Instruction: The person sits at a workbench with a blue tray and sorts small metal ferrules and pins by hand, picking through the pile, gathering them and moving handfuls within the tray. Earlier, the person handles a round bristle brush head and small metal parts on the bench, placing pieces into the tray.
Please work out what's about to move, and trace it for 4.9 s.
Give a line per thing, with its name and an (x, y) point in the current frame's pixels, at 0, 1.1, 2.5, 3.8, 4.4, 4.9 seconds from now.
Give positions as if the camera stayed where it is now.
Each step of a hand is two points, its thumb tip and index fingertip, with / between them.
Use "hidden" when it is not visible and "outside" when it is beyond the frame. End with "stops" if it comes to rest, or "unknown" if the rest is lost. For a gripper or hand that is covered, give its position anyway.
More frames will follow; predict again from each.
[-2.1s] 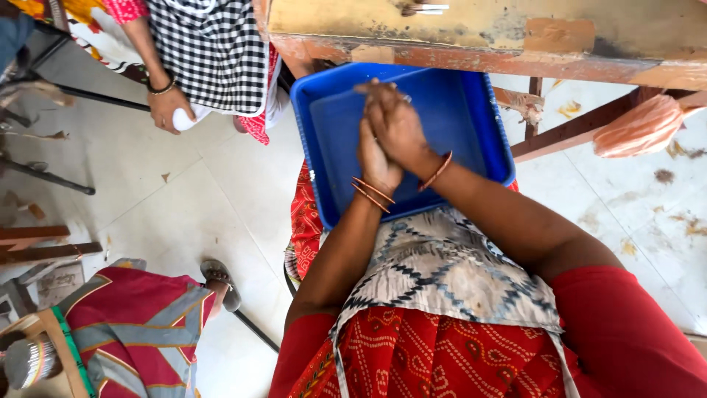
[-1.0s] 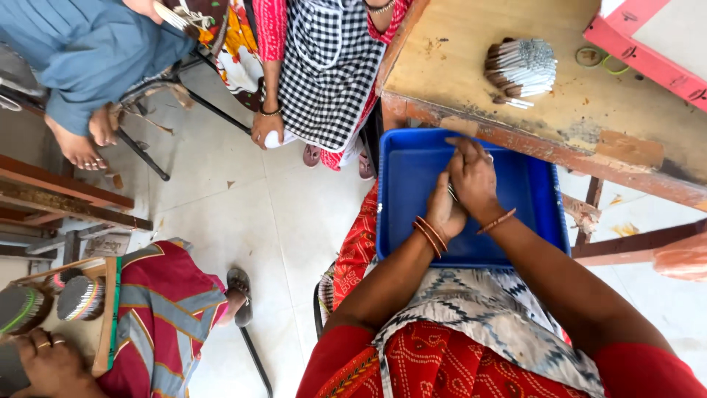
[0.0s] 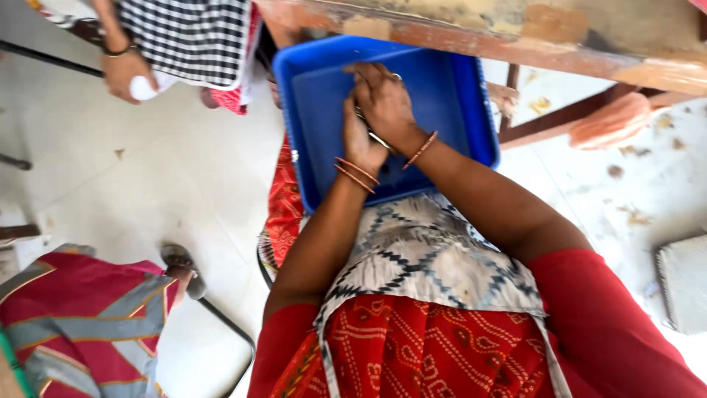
left hand: (354, 91)/(376, 82) (348, 87)/(353, 56) (355, 94)/(358, 63) (337, 87)/(350, 58) (344, 92)/(357, 60) (364, 86)/(379, 61)
right hand: (360, 81)/(349, 72) (359, 83)/(364, 48) (373, 73)/(377, 43) (354, 94)/(351, 62) (354, 109)/(354, 72) (371, 78)/(369, 43)

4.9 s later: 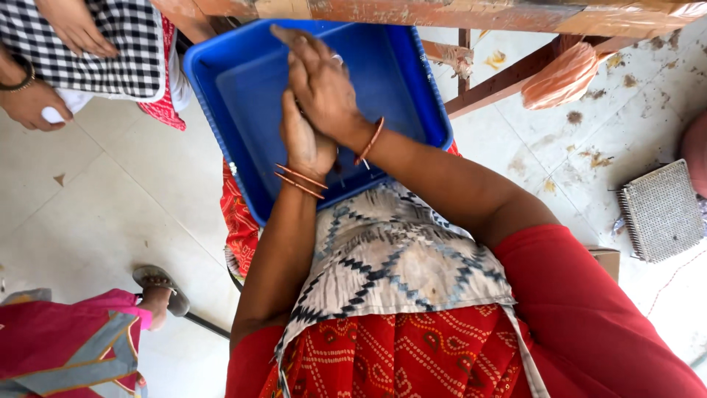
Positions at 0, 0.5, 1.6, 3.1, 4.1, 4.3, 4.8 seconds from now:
left hand: (283, 81)/(296, 49) (275, 79)/(287, 38) (262, 86)/(274, 52) (272, 89)/(277, 52) (265, 85)/(275, 55) (273, 81)/(300, 51) (267, 74)/(319, 65)
right hand: (289, 71)/(278, 30) (262, 78)/(258, 39) (275, 115)/(267, 70) (279, 77)/(274, 39) (279, 78)/(282, 44) (275, 77)/(268, 47) (322, 15)/(291, 54)

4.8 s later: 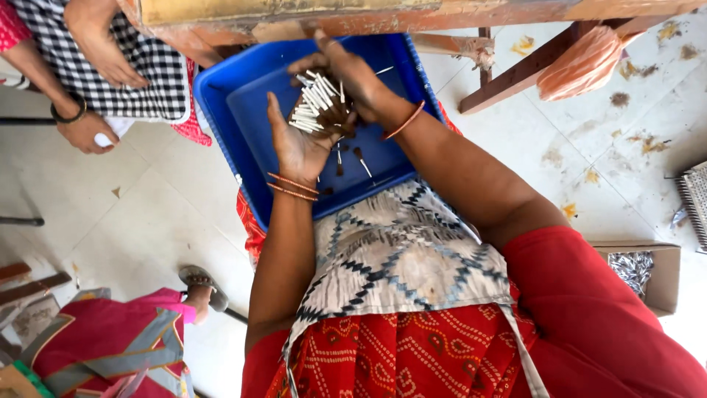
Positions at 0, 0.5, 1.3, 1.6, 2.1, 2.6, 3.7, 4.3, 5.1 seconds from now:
first bunch of small brush heads with metal ferrules: (317, 105) (300, 128) (274, 138) (271, 145) (272, 150) (275, 141) (276, 140) (285, 141) (275, 139)
left hand: (269, 95)/(318, 81) (320, 125)/(310, 112) (300, 125)/(289, 111) (299, 126)/(284, 108) (288, 130)/(234, 94) (297, 123)/(281, 105) (292, 121)/(286, 114) (289, 126)/(254, 90) (295, 120)/(286, 113)
right hand: (315, 34)/(291, 73) (342, 48)/(286, 77) (293, 126)/(285, 116) (306, 102)/(292, 102) (295, 147)/(279, 132) (296, 117)/(289, 110) (299, 130)/(302, 118) (301, 140)/(283, 121) (296, 119)/(289, 107)

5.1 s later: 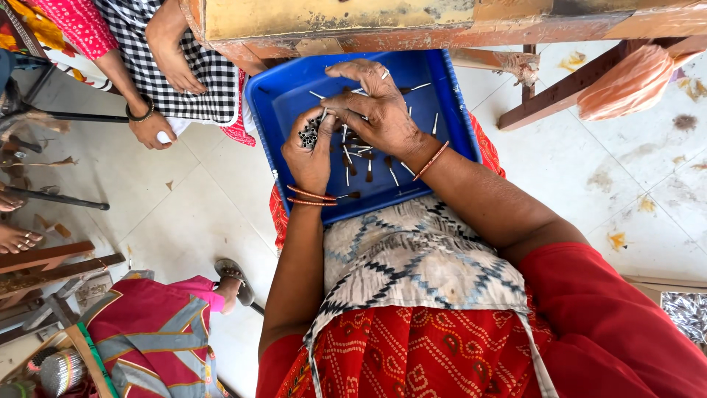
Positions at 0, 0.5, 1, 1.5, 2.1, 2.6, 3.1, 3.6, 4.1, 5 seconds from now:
first bunch of small brush heads with metal ferrules: (312, 132) (309, 134) (305, 135) (308, 135) (316, 129) (339, 133) (353, 167) stops
second bunch of small brush heads with metal ferrules: hidden hidden hidden hidden hidden hidden outside outside outside (329, 146)
left hand: (331, 116)/(324, 110) (329, 117)/(326, 108) (322, 116)/(327, 105) (323, 120)/(320, 106) (250, 126)/(321, 90) (350, 127)/(331, 89) outside outside outside (348, 142)/(314, 103)
right hand: (332, 115)/(327, 103) (332, 121)/(332, 109) (344, 83)/(348, 81) (327, 119)/(322, 107) (347, 78)/(338, 78) (348, 76)/(338, 80) (354, 74)/(340, 77) (354, 84)/(339, 88) (346, 94)/(336, 95) (328, 188)/(293, 140)

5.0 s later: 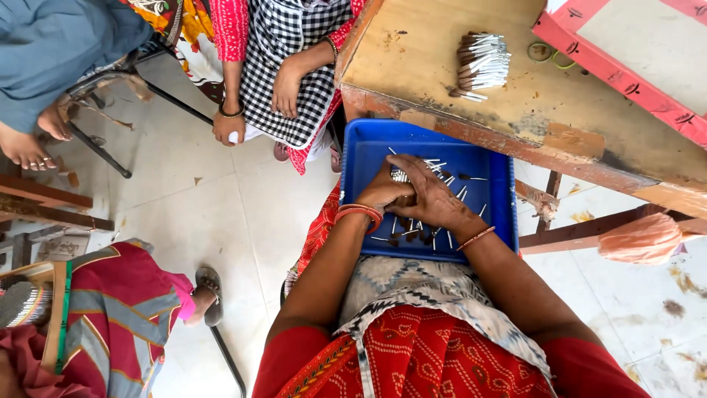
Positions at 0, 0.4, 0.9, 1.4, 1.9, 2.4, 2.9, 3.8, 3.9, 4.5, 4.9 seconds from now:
second bunch of small brush heads with metal ferrules: (402, 182) (410, 174) (401, 184) (419, 179) (411, 189) (425, 186) hidden hidden hidden hidden hidden
left hand: (412, 189)/(396, 152) (424, 180)/(397, 131) (415, 176)/(417, 156) (406, 149)/(422, 154) (393, 156)/(414, 141) (414, 157)/(431, 143) (389, 153)/(400, 134) (405, 156)/(427, 147) (386, 153)/(399, 135) (400, 153)/(416, 136) (393, 153)/(404, 134)
right hand: (392, 210)/(388, 161) (398, 202)/(399, 155) (393, 207)/(385, 162) (424, 141)/(407, 145) (408, 162)/(402, 150) (420, 143)/(411, 132) (397, 166)/(392, 150) (406, 154)/(401, 144) (394, 167)/(391, 151) (403, 163)/(400, 144) (400, 164)/(398, 145)

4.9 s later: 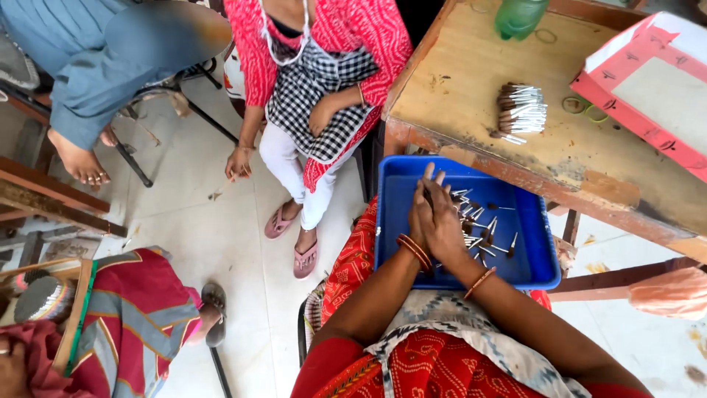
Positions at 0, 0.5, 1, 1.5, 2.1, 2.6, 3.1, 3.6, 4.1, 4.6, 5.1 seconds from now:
second bunch of small brush heads with metal ferrules: hidden (442, 225) (440, 223) (437, 220) hidden hidden hidden (430, 215) (431, 216) (432, 217) hidden
left hand: (419, 185)/(430, 168) (435, 197)/(453, 191) (423, 182)/(435, 164) (431, 196)/(453, 189) (419, 187)/(432, 168) (427, 198)/(454, 191) (417, 195)/(428, 175) (425, 193)/(448, 186) (416, 187)/(424, 168) (425, 195)/(446, 190) (410, 188)/(422, 171)
right hand: (427, 196)/(427, 178) (437, 187)/(433, 175) (429, 193)/(428, 174) (435, 184)/(430, 169) (423, 193)/(426, 171) (436, 184)/(435, 169) (422, 208)/(421, 184) (437, 181)/(434, 161) (417, 197)/(421, 173) (434, 176)/(437, 159) (421, 196)/(430, 171)

